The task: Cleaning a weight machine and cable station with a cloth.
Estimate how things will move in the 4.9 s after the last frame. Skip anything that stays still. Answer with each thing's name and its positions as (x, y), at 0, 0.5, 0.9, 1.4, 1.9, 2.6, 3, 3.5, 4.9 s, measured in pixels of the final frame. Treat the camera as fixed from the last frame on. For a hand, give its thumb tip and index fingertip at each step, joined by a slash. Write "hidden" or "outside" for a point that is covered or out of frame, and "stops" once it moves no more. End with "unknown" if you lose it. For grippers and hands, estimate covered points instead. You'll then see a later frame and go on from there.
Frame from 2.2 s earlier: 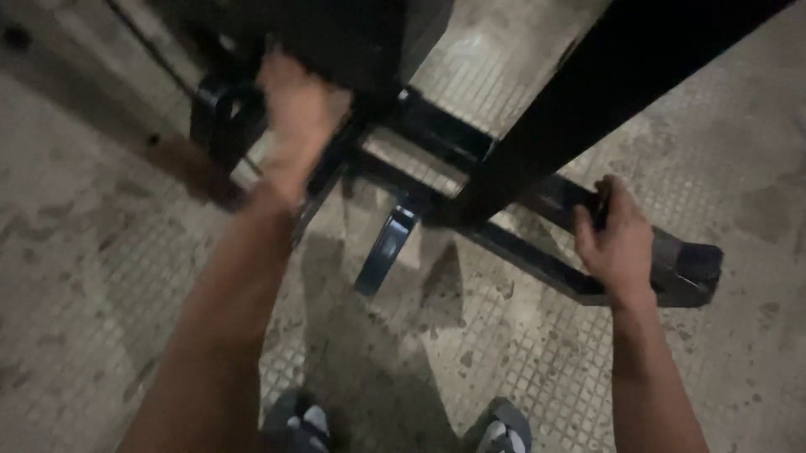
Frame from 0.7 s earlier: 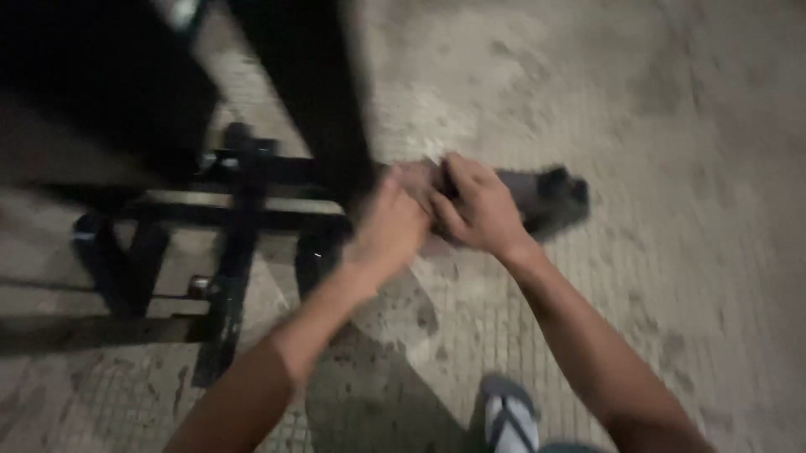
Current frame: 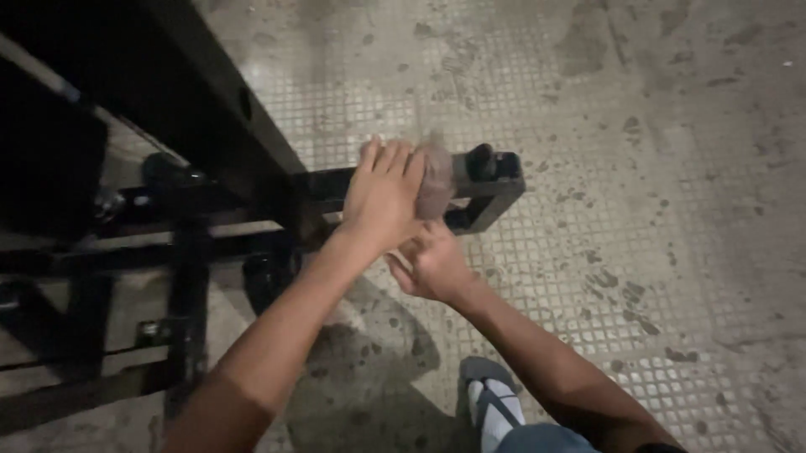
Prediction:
grey-brown cleaning cloth: (426, 176) (396, 176) (452, 231) (476, 147) (426, 182) (484, 208) (505, 149) (517, 151) (475, 236)
left hand: (428, 212)/(422, 143) (412, 213)/(417, 164) (438, 275)/(440, 208) (395, 156)/(380, 115) (389, 156)/(380, 128) (390, 157)/(381, 134) (390, 151)/(384, 132) (387, 139)/(384, 126) (419, 172)/(414, 149)
right hand: (395, 256)/(393, 234) (426, 362)/(417, 344) (477, 258)/(434, 254) (463, 169)/(460, 140) (426, 191)/(424, 154) (489, 198)/(483, 186) (508, 135)/(494, 119) (529, 155)/(526, 137) (475, 235)/(471, 223)

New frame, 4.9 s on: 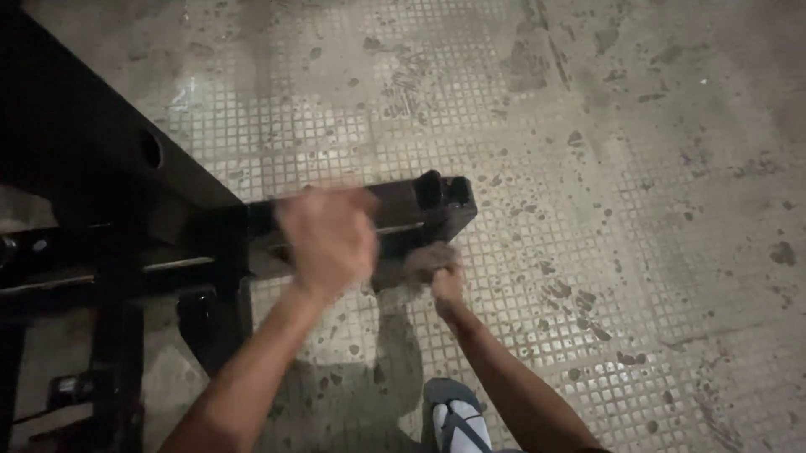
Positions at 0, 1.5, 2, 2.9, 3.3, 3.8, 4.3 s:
grey-brown cleaning cloth: (431, 263) (387, 265) (381, 242) (342, 260) (367, 267) (385, 253) (316, 256)
left hand: (361, 222)/(353, 200) (436, 259)/(430, 236) (398, 264)/(392, 240) (319, 242)/(331, 239) (371, 285)/(371, 256) (393, 275)/(393, 260) (324, 266)/(316, 252)
right hand: (430, 263)/(425, 250) (442, 256)/(427, 252) (407, 264)/(388, 261) (371, 277)/(340, 292) (399, 283)/(378, 289) (405, 285)/(390, 288) (367, 273)/(352, 286)

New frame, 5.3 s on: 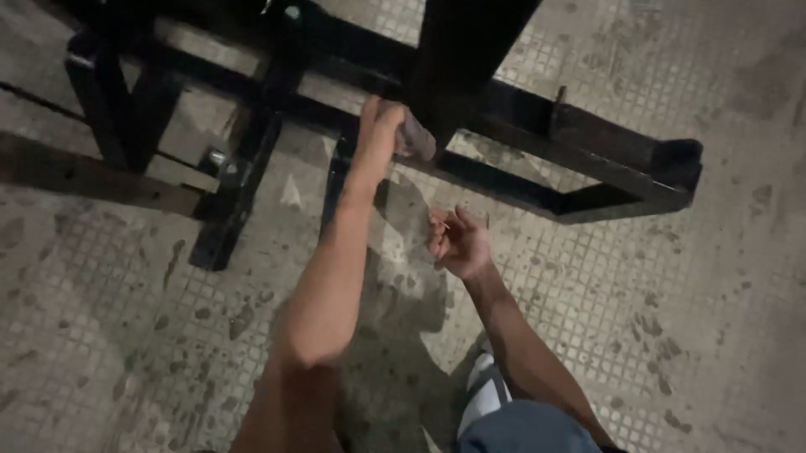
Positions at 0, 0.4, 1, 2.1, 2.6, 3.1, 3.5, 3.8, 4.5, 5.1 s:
grey-brown cleaning cloth: (409, 132) (439, 171) (477, 168) (411, 194) (391, 169) (367, 231) (442, 219) (431, 191) (527, 227) (523, 222)
left hand: (399, 116)/(396, 99) (418, 148)/(397, 142) (451, 169)/(458, 144) (374, 145)/(368, 128) (374, 144)/(368, 135) (380, 156)/(373, 140) (446, 228)/(435, 208) (411, 180)/(416, 176) (532, 221)/(536, 228) (517, 210)/(518, 216)
right hand: (462, 210)/(440, 226) (478, 210)/(460, 214) (491, 218)/(469, 223) (412, 183)/(409, 179) (378, 167)/(383, 173) (376, 232)/(366, 230) (466, 216)/(449, 217) (455, 206)/(443, 201) (529, 243)/(525, 244) (525, 233)/(525, 240)

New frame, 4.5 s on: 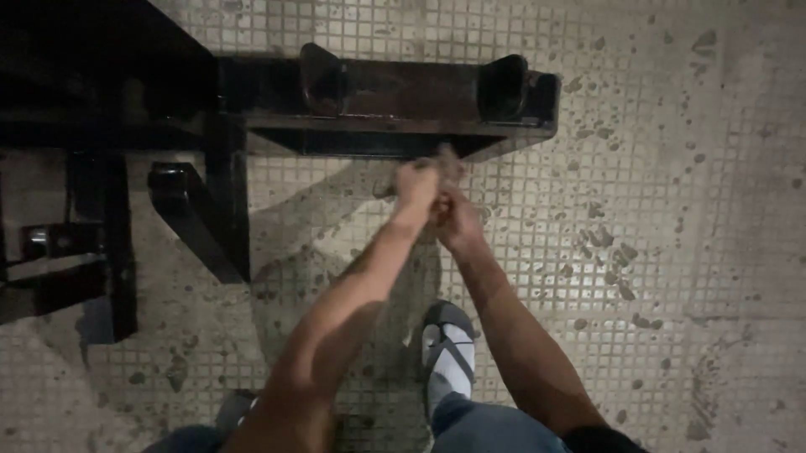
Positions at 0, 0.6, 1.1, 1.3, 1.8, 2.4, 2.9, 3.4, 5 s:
grey-brown cleaning cloth: (436, 171) (430, 167) (286, 167) (261, 168) (295, 178) (159, 166) (171, 176) (208, 216) (122, 207)
left hand: (435, 165)/(443, 171) (418, 157)/(423, 162) (273, 142)/(301, 149) (256, 152)/(280, 152) (265, 154)/(263, 147) (181, 183)/(116, 153) (177, 181)/(187, 178) (212, 223)/(220, 210) (144, 221)/(138, 201)
right hand: (447, 186)/(442, 190) (439, 177)/(439, 186) (331, 184)/(322, 180) (339, 194)/(328, 186) (345, 197)/(332, 187) (263, 196)/(253, 186) (175, 203)/(171, 135) (201, 213)/(150, 136) (158, 157)/(164, 166)

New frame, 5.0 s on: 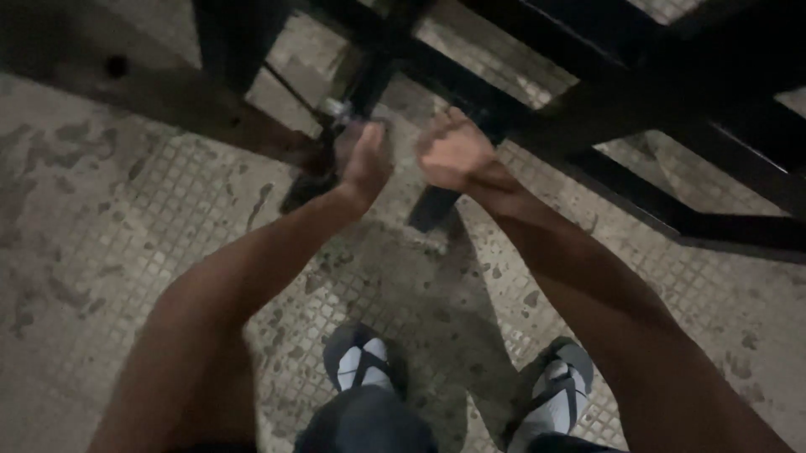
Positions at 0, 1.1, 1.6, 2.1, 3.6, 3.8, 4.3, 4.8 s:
grey-brown cleaning cloth: (356, 141) (330, 181) (335, 187) (290, 148) (191, 65) (138, 46) hidden hidden
left hand: (365, 163)/(370, 143) (336, 184)/(312, 159) (333, 196)/(315, 166) (280, 153)/(286, 154) (173, 62)/(175, 28) outside unknown
right hand: (454, 129)/(454, 139) (474, 107)/(470, 118) (428, 138)/(424, 157) (439, 160)/(446, 104) (448, 146)/(444, 105) (428, 150)/(430, 138) (479, 183)/(484, 201) unknown

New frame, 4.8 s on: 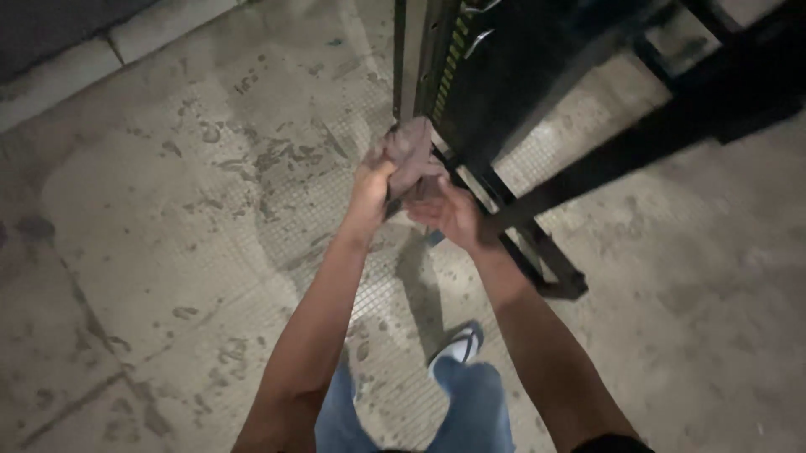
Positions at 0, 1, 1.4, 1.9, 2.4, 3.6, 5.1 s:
grey-brown cleaning cloth: (409, 157) (229, 153) outside outside outside outside outside
left hand: (391, 159)/(396, 139) (139, 85)/(175, 90) outside outside outside outside outside
right hand: (443, 183)/(421, 185) (329, 182)/(309, 184) (267, 89)/(274, 106) outside outside outside/(334, 17) (300, 45)/(306, 50)

